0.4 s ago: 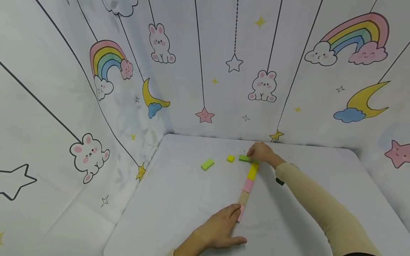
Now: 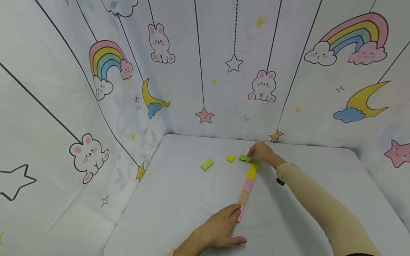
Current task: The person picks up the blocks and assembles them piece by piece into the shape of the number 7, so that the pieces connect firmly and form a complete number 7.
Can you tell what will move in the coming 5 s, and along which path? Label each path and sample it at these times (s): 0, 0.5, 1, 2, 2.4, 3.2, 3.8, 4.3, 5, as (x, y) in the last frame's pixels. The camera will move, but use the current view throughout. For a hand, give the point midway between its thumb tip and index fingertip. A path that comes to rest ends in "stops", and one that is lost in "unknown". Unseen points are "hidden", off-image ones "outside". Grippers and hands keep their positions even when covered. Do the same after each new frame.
right hand: (251, 159) (251, 159) (251, 159) (251, 160) (251, 160) (249, 155) (235, 156) (226, 159) (211, 164)

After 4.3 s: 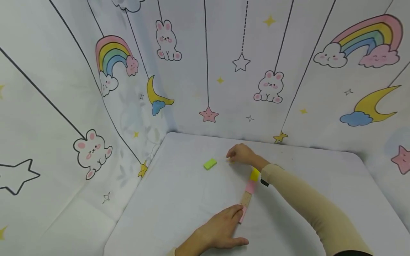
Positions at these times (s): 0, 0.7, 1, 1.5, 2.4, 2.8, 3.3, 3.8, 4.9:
lime green rectangular block: (210, 164) (210, 164) (209, 164) (209, 163) (214, 163) (217, 163) (220, 163) (225, 163) (232, 161)
right hand: (230, 160) (215, 164) (215, 165) (215, 166) (220, 165) (223, 165) (227, 166) (232, 166) (238, 163)

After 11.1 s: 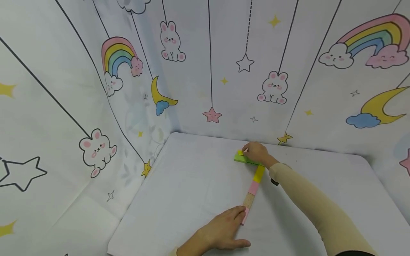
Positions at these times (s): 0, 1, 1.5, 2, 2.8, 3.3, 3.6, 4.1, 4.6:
small yellow cube: (240, 153) (240, 153) (238, 153) (238, 152) (234, 151) (232, 151) stops
right hand: (245, 153) (243, 157) (241, 153) (241, 153) (237, 151) (235, 151) (234, 152) stops

